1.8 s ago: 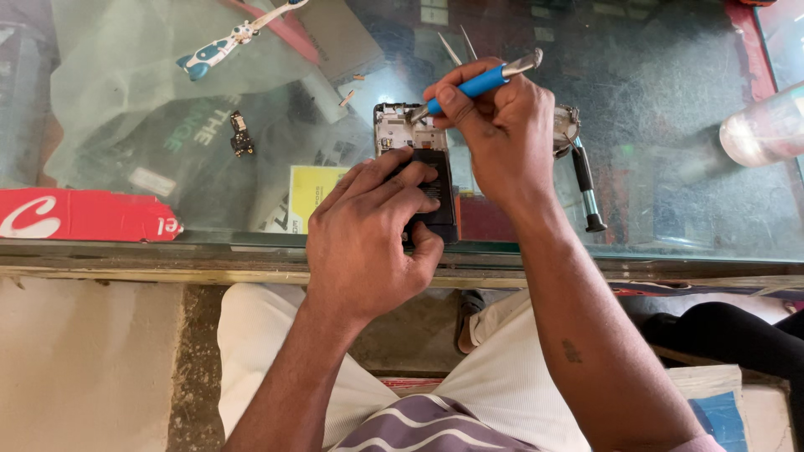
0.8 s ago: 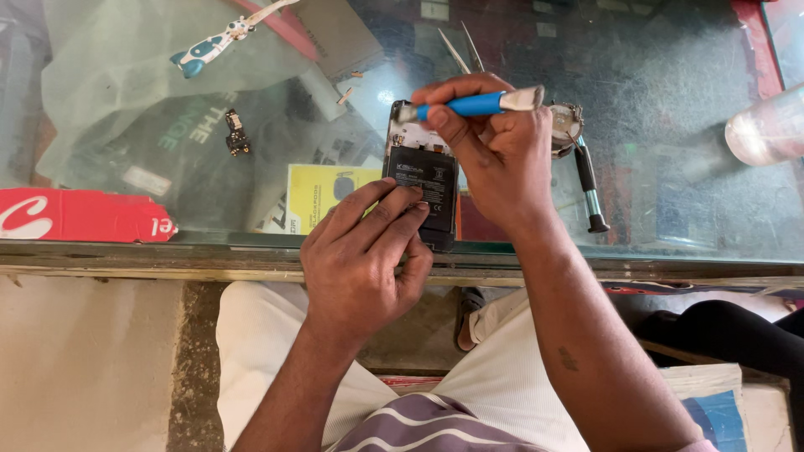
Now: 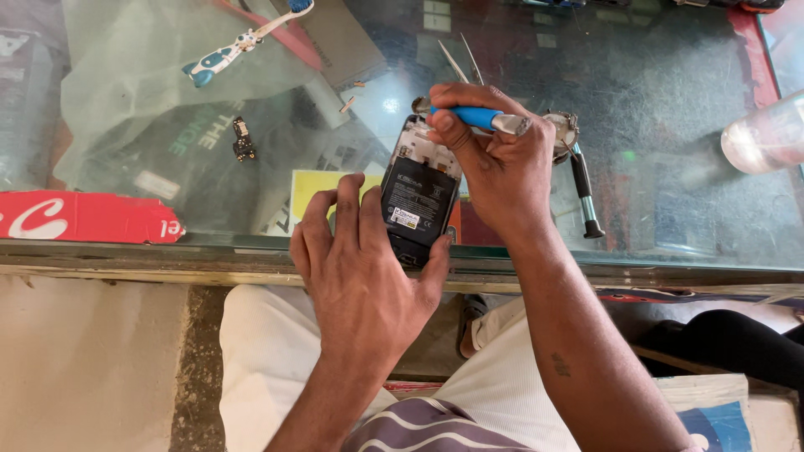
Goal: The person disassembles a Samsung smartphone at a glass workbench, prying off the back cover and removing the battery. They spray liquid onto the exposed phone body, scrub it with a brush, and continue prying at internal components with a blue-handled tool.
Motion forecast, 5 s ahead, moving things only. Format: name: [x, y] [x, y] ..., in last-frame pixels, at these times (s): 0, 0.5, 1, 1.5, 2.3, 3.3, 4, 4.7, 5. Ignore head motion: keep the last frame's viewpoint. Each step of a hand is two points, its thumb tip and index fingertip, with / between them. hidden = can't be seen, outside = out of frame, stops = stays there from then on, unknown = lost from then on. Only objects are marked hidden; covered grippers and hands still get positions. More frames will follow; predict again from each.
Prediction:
opened smartphone body: [418, 191] [403, 156] [411, 156] [414, 161] [412, 166] [412, 168] [414, 165] [410, 148] [393, 142]
black phone battery: [416, 201] hidden hidden hidden hidden hidden hidden [403, 161] [383, 158]
blue-handled metal pry tool: [471, 116] [554, 158] [509, 209] [458, 288] [493, 238] [538, 177] [481, 251] [449, 243] [495, 210]
left hand: [438, 240]/[372, 190] [364, 201]/[370, 169] [356, 218]/[375, 178] [358, 220]/[378, 176] [355, 223]/[375, 180] [354, 227]/[375, 182] [359, 218]/[374, 182] [381, 197]/[364, 167] [387, 194]/[341, 137]
right hand: [439, 115]/[438, 99] [526, 145]/[534, 120] [461, 196]/[467, 189] [424, 238]/[436, 231] [463, 204]/[471, 196] [499, 166]/[508, 145] [453, 242]/[457, 225] [404, 239]/[411, 220] [454, 201]/[455, 184]

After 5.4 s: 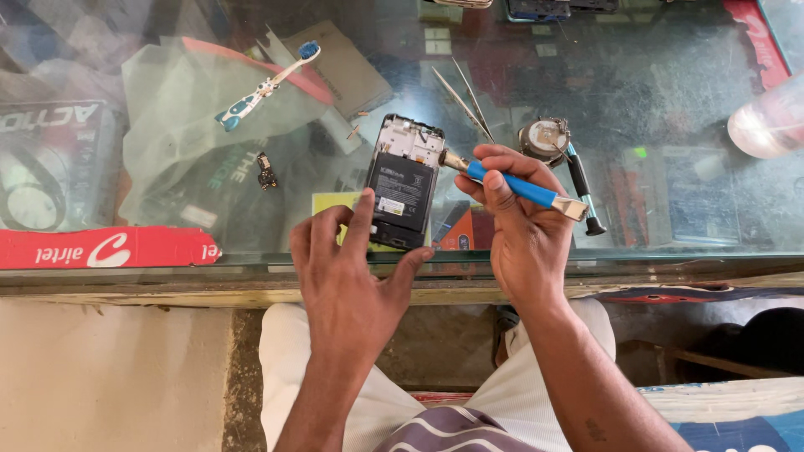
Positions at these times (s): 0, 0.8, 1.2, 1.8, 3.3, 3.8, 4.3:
opened smartphone body: [403, 182] [426, 191] [430, 189] [424, 186] [419, 177] [419, 178] [424, 170]
black phone battery: [401, 192] [430, 201] [432, 199] [425, 194] [388, 180] [352, 168] [354, 169]
blue-handled metal pry tool: [514, 185] [486, 236] [487, 231] [484, 230] [488, 228] [488, 227] [484, 222]
left hand: [424, 255]/[369, 196] [415, 165]/[415, 165] [399, 165]/[412, 161] [408, 155]/[404, 154] [384, 217]/[374, 131] [308, 174]/[338, 114] [367, 186]/[325, 125]
right hand: [496, 178]/[491, 164] [438, 254]/[465, 230] [440, 254]/[467, 223] [445, 241]/[474, 220] [442, 236]/[480, 220] [443, 235]/[479, 219] [450, 228]/[466, 195]

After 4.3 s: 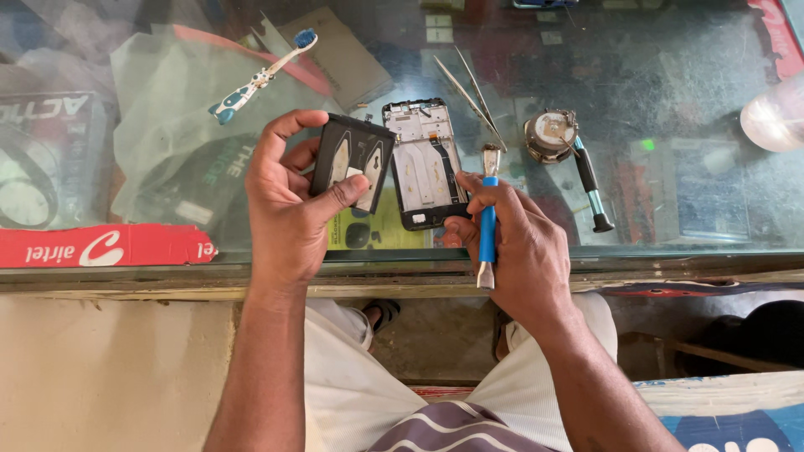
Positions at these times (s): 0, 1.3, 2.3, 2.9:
opened smartphone body: [426, 164] [437, 168] [416, 110] [416, 110]
black phone battery: [353, 163] [390, 155] [428, 156] [425, 157]
blue-handled metal pry tool: [487, 217] [493, 218] [506, 184] [505, 182]
left hand: [367, 181]/[323, 118] [380, 172]/[344, 133] [411, 196]/[378, 147] [406, 204]/[377, 143]
right hand: [452, 224]/[469, 189] [463, 216]/[484, 205] [460, 179]/[486, 169] [460, 180]/[488, 172]

